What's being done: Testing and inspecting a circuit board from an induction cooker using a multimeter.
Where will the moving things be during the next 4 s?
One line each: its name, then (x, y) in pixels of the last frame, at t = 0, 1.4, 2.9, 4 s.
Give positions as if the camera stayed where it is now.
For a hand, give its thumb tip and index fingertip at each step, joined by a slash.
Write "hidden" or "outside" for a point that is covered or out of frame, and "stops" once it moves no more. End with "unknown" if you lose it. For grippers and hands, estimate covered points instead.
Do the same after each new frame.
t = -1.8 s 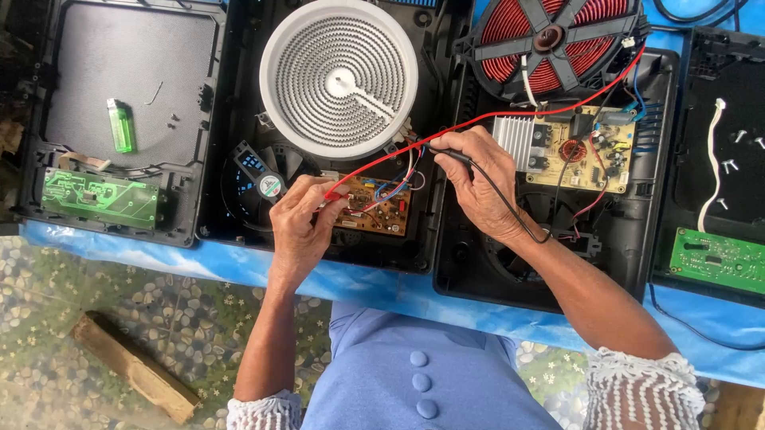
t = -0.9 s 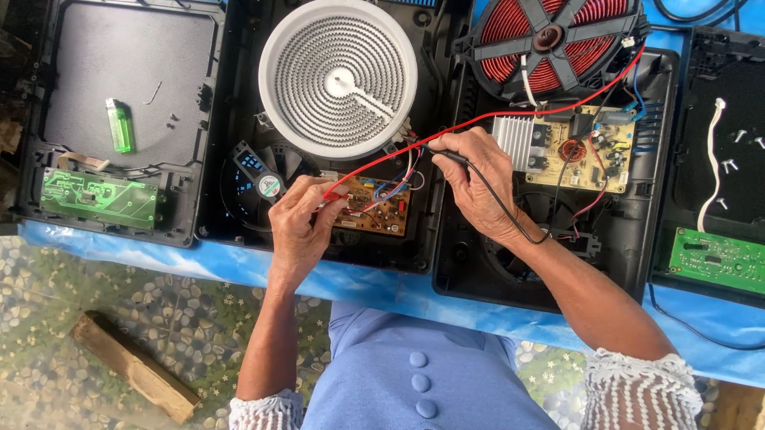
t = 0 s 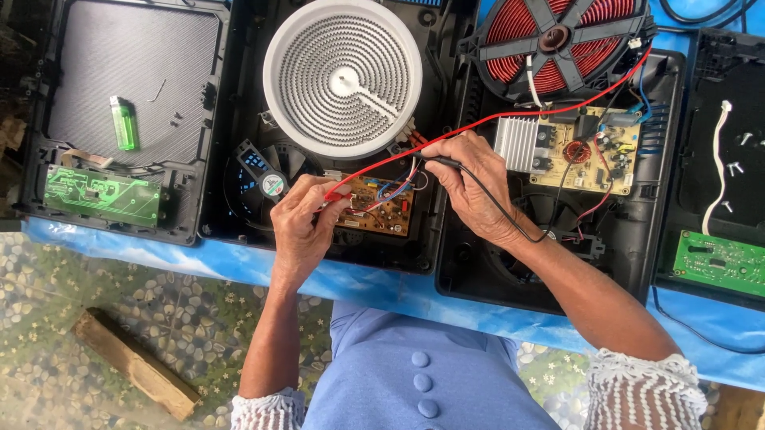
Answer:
right hand: (426, 161)/(421, 150) (423, 157)/(423, 149) (438, 144)/(437, 143) (434, 149)/(432, 144)

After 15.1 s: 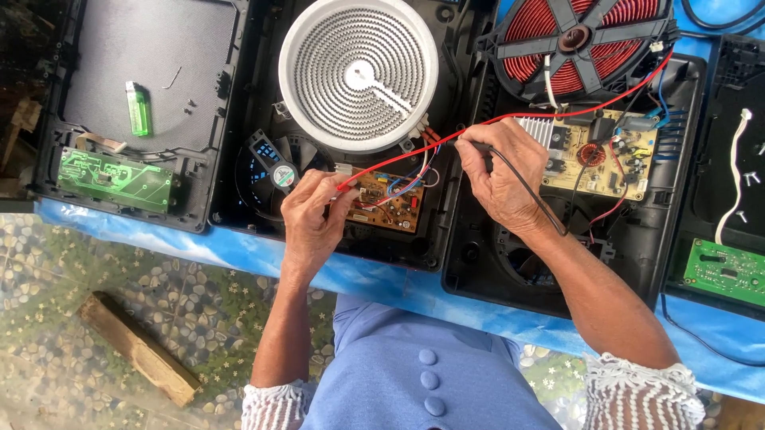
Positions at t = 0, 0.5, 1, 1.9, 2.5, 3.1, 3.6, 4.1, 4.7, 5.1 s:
red multimeter probe: (343, 188) (344, 187) (349, 193) (352, 195) (354, 197) (372, 225) (381, 227) (378, 227) (363, 190) (364, 186)
black multimeter probe: (476, 143) (475, 143) (474, 143) (474, 143) (476, 144) (462, 178) (438, 183) stops
left hand: (356, 184)/(355, 184) (357, 184)/(356, 184) (364, 192)/(364, 190) (366, 194)/(367, 192) (368, 194)/(369, 192) (396, 228)/(395, 222) (396, 228)/(395, 227) (395, 228)/(396, 226) (381, 182)/(384, 178) (379, 181)/(383, 177)
right hand: (460, 133)/(462, 142) (460, 133)/(461, 141) (460, 134)/(461, 138) (460, 134)/(462, 140) (461, 135)/(463, 141) (434, 174)/(442, 180) (424, 185)/(427, 181) (417, 186)/(415, 183) (423, 179)/(419, 175) (423, 180)/(420, 178)

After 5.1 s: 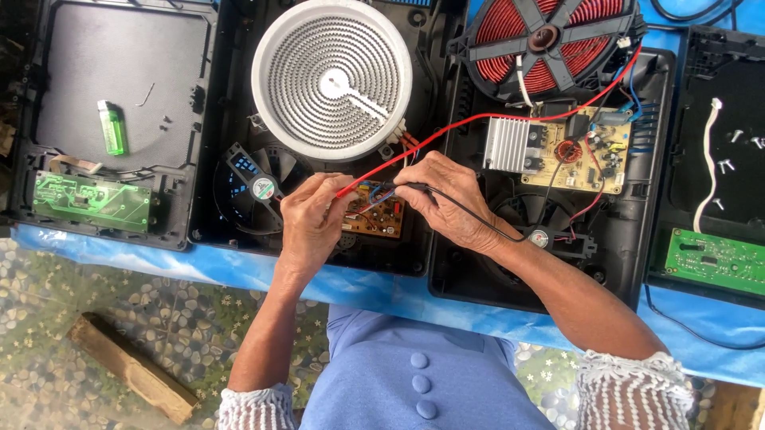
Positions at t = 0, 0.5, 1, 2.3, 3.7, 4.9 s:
red multimeter probe: (339, 193) (348, 191) (494, 136) (660, 39) (651, 79) outside
black multimeter probe: (409, 185) (416, 185) (631, 115) outside (724, 104) outside
left hand: (355, 188)/(358, 184) (364, 186)/(362, 185) (518, 143)/(515, 136) (668, 49)/(658, 55) (653, 91)/(650, 90) (689, 1)/outside
right hand: (397, 185)/(394, 183) (405, 183)/(399, 179) (609, 111)/(599, 107) outside/(746, 89) (708, 92)/(697, 110) (762, 89)/(755, 83)

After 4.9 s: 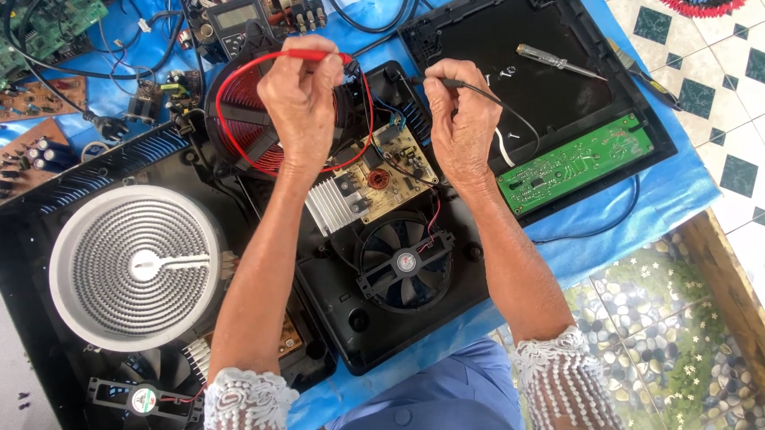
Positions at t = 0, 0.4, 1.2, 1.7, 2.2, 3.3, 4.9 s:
red multimeter probe: (317, 55) (359, 46) (371, 41) (374, 38) (329, 199) (409, 259) hidden
black multimeter probe: (445, 81) (436, 86) (402, 95) (412, 90) (457, 172) (431, 163) hidden
left hand: (335, 53)/(334, 48) (366, 56)/(360, 67) (366, 51)/(358, 58) (372, 48)/(364, 43) (353, 205)/(350, 218) (422, 258)/(428, 251) outside/(348, 12)
right hand: (431, 78)/(426, 75) (422, 84)/(418, 82) (398, 96)/(390, 84) (403, 90)/(396, 84) (437, 172)/(434, 172) (421, 158)/(417, 156) unknown

